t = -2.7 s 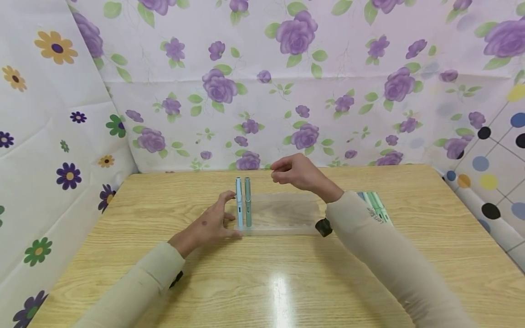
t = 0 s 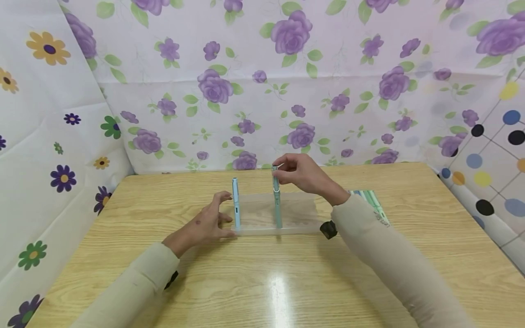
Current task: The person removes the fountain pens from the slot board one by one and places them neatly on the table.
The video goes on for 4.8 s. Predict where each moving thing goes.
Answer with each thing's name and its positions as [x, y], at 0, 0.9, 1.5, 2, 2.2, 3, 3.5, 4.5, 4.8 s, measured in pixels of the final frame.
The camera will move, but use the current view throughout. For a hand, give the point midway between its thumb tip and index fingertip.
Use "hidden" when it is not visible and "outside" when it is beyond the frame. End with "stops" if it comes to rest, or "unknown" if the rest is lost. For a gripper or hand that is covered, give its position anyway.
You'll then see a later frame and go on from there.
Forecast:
gray-green fountain pen: [277, 198] [338, 190] [376, 189] [392, 198] [393, 204] [392, 212] stops
right hand: [271, 170] [329, 162] [363, 162] [376, 173] [377, 180] [375, 191] [374, 193] [376, 186] [378, 189]

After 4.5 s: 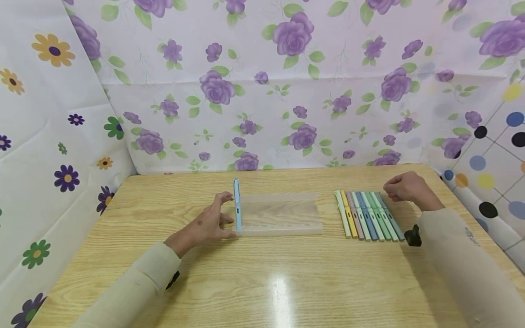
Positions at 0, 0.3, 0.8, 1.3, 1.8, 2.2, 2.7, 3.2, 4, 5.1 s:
light blue fountain pen: [238, 204] [238, 204] [238, 204] [238, 204] [238, 204] [238, 204] [238, 204] [238, 204] [237, 205] [257, 198]
right hand: [378, 187] [380, 191] [356, 174] [320, 167] [291, 170] [273, 175] [254, 179] [242, 181] [235, 184] [255, 172]

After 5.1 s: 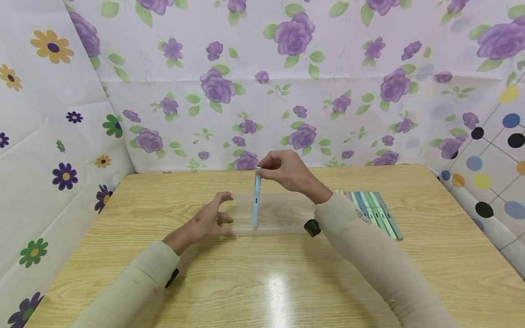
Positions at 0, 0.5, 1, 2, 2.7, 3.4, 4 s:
light blue fountain pen: [257, 197] [282, 191] [311, 184] [373, 186] [397, 203] [397, 212] hidden
right hand: [255, 171] [282, 166] [305, 157] [359, 157] [378, 178] [379, 189] unknown

